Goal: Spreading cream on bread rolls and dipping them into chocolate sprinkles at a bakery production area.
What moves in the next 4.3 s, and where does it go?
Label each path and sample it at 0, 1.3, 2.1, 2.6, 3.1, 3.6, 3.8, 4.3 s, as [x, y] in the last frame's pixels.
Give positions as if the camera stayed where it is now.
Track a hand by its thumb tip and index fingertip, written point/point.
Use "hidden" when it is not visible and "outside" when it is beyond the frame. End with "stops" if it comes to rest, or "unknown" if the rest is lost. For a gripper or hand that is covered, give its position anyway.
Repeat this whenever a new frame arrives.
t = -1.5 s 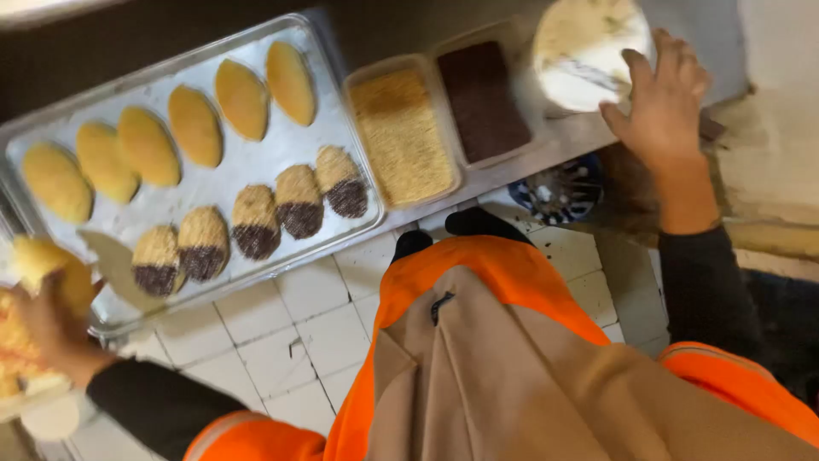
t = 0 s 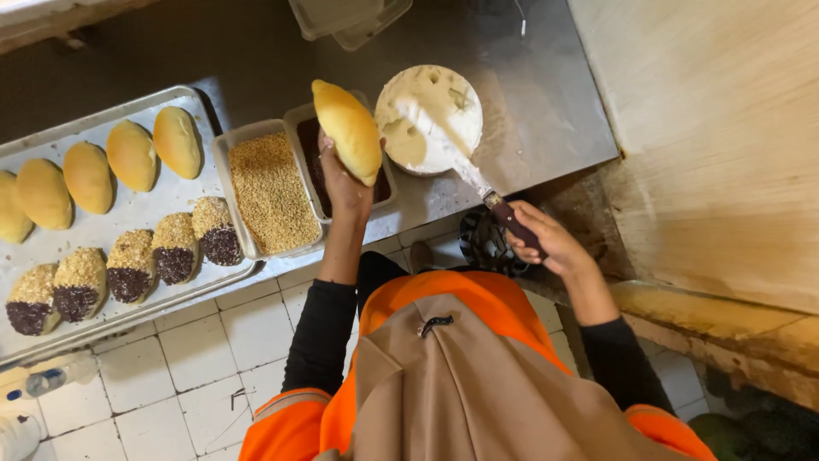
oval bread roll: [348, 131] [389, 138] [389, 144] [382, 146] [375, 148] [376, 156] [382, 166] [384, 164]
icing spatula with wooden handle: [476, 182] [455, 202] [479, 185] [464, 204] [466, 213] [476, 201] [487, 171] [486, 173]
left hand: [326, 138]/[324, 118] [356, 140]/[386, 125] [354, 151]/[382, 142] [348, 158]/[366, 135] [338, 161]/[355, 130] [339, 171]/[359, 139] [346, 175]/[371, 141] [348, 171]/[376, 142]
right hand: [518, 208]/[501, 206] [512, 240]/[502, 216] [525, 225]/[518, 202] [524, 236]/[514, 215] [538, 234]/[528, 216] [538, 225]/[529, 204] [545, 210]/[534, 189] [542, 219]/[533, 198]

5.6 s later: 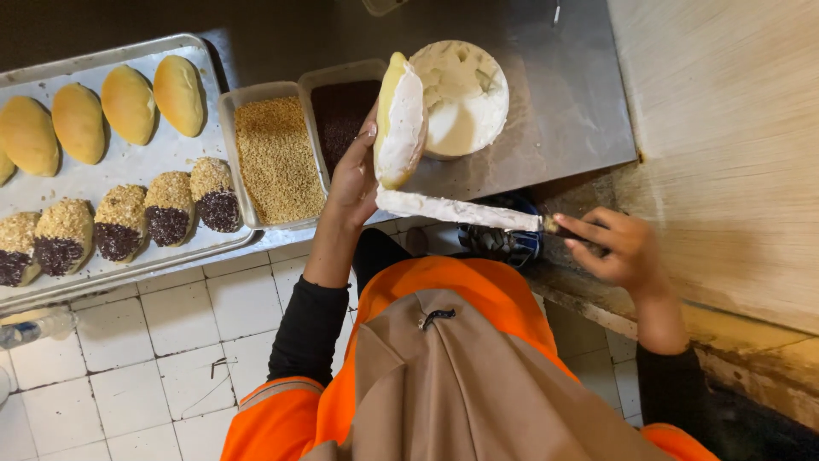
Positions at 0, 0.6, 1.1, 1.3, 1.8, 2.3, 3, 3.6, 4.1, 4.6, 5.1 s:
oval bread roll: [401, 122] [397, 121] [378, 115] [389, 118] [398, 117] [394, 118] [382, 114] [396, 144] [356, 115] [331, 88] [307, 81]
icing spatula with wooden handle: [493, 218] [496, 177] [479, 215] [480, 179] [483, 170] [487, 187] [462, 211] [485, 145] [447, 199] [423, 217] [511, 166]
left hand: [371, 133]/[380, 99] [375, 131]/[387, 101] [354, 124]/[376, 102] [363, 125]/[390, 104] [374, 126]/[401, 107] [369, 127]/[397, 107] [356, 124]/[377, 106] [367, 147]/[399, 130] [308, 132]/[336, 102] [281, 121]/[308, 76] [254, 101]/[290, 72]
right hand: [569, 238]/[560, 221] [552, 219]/[548, 199] [549, 242]/[540, 223] [531, 228]/[524, 206] [526, 221]/[523, 196] [530, 229]/[529, 207] [522, 242]/[518, 226] [536, 199]/[535, 174] [497, 246]/[479, 224] [485, 263]/[470, 245] [538, 213]/[535, 188]

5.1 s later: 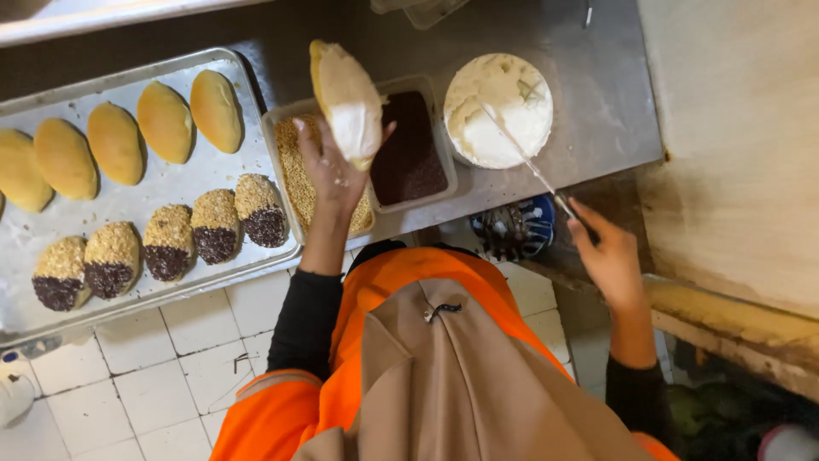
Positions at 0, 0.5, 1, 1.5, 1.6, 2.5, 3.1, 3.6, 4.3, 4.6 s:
oval bread roll: [347, 104] [358, 165] [347, 159] [350, 148] [354, 148] [362, 143] [361, 143] [370, 139] stops
icing spatula with wooden handle: [537, 173] [524, 152] stops
left hand: [296, 127]/[330, 96] [316, 162]/[346, 149] [298, 140]/[340, 138] [314, 123]/[351, 128] [323, 119]/[356, 129] [327, 109]/[360, 127] [323, 114]/[360, 131] [337, 109]/[374, 128] [344, 106]/[378, 125] [342, 104]/[378, 124]
right hand: [574, 228]/[570, 204] [471, 162]/[467, 130] [402, 173]/[399, 126] [398, 128]/[395, 111] [391, 127]/[387, 109] [397, 167]/[401, 104] [406, 136]/[405, 109] [420, 100]/[403, 88] [406, 108]/[377, 92] [419, 89]/[377, 91]

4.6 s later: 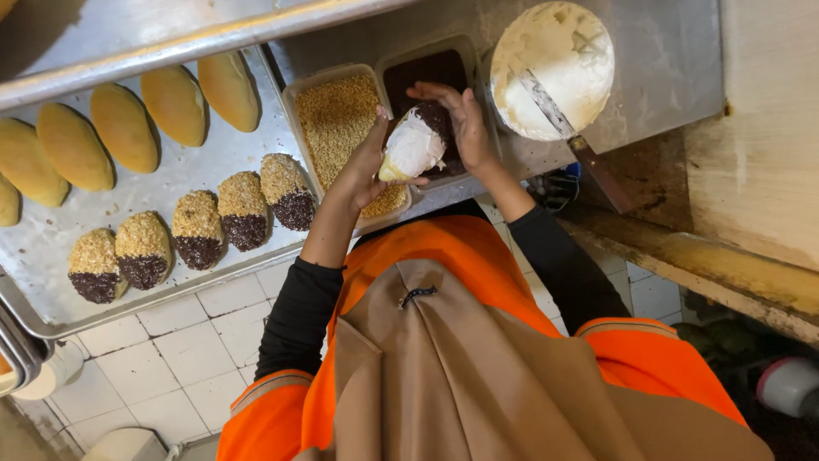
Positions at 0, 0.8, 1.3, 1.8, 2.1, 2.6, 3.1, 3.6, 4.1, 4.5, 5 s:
oval bread roll: [416, 142] [421, 150] [420, 128] [397, 142] [366, 151] [281, 177] [280, 184] [296, 178] [294, 178] [300, 177] [307, 179]
left hand: [380, 109]/[414, 120] [395, 140]/[422, 144] [401, 146]/[394, 111] [379, 163]/[379, 112] [316, 138]/[343, 113] [238, 197]/[260, 165] [240, 219]/[249, 189] [264, 210]/[269, 182] [267, 206]/[266, 176] [265, 210]/[267, 181] [275, 212]/[275, 184]
right hand: [471, 91]/[417, 88] [477, 79]/[445, 74] [489, 100]/[451, 102] [440, 154]/[426, 108] [427, 155]/[426, 106] [384, 162]/[364, 130] [343, 198]/[327, 159] [337, 159]/[333, 135] [339, 167]/[331, 132] [349, 204]/[346, 142] [343, 149]/[344, 130]

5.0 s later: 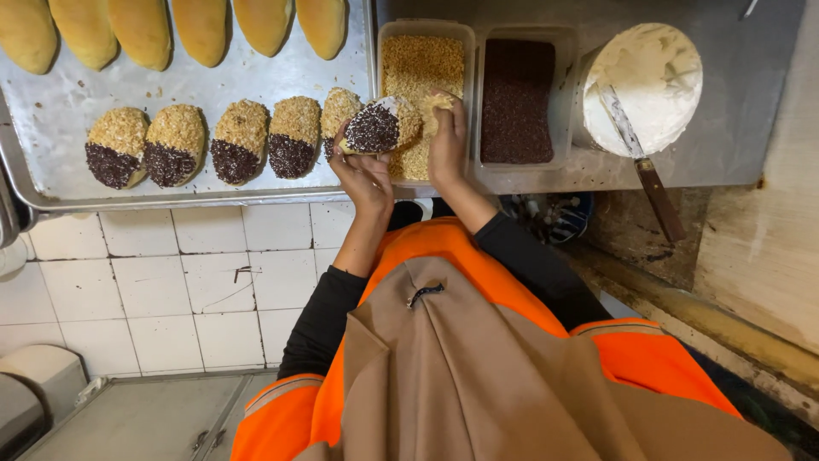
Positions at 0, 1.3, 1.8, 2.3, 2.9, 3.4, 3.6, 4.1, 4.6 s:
oval bread roll: [380, 127] [378, 136] [397, 127] [383, 129] [381, 136] [376, 139] [327, 150] outside [22, 152]
left hand: [337, 149]/[346, 121] [344, 148]/[355, 120] [356, 137]/[373, 110] [331, 136]/[350, 108] [338, 146]/[351, 119] [346, 140]/[363, 110] [287, 155]/[300, 126] outside outside/[22, 187]
right hand: [431, 107]/[437, 88] [405, 77]/[409, 52] [417, 96]/[407, 94] [436, 89]/[417, 60] [417, 92]/[406, 69] [450, 92]/[438, 76] [444, 98]/[433, 83] [415, 140]/[406, 128] [400, 151]/[386, 135]

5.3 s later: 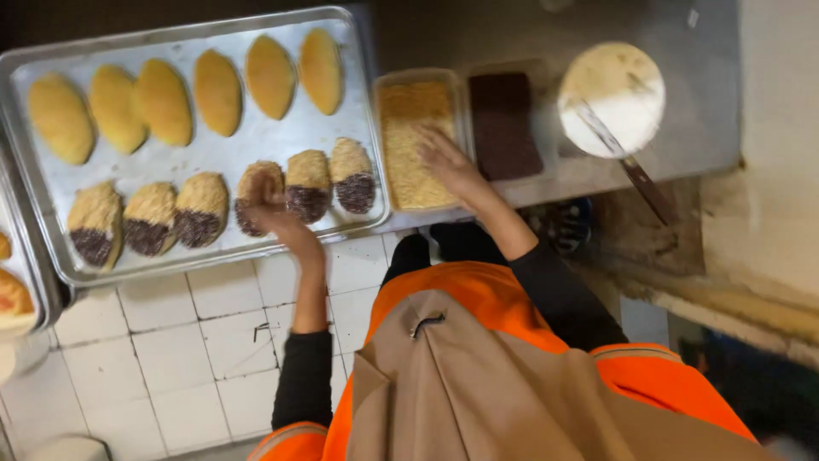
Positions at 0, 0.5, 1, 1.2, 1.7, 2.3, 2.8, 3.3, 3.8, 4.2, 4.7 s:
plastic container of chopped nuts: [421, 141] [421, 141] [421, 141] [421, 141] [421, 141] [421, 141] [421, 141] [421, 141] [421, 141] [431, 143] [409, 47]
clear plastic container lid: [432, 16] [432, 16] [432, 16] [465, 4] outside outside [497, 60] [452, 167] [439, 152] [445, 135] [426, 34]
left hand: [248, 209]/[253, 174] [630, 299]/[647, 283] [721, 287]/[742, 262] [649, 250]/[624, 245] [507, 274]/[516, 261] [429, 244]/[435, 230] [402, 150]/[395, 130] [407, 208]/[404, 185] [401, 192]/[397, 158] [434, 212]/[459, 176] [416, 61]/[419, 26]
right hand: [419, 149]/[418, 123] [649, 259]/[651, 257] [675, 264]/[643, 242] [753, 324]/[753, 282] [602, 321]/[579, 305] outside [507, 116]/[514, 98] [484, 214]/[499, 195] [476, 223]/[473, 192] [495, 226]/[506, 195] [511, 218]/[505, 207]

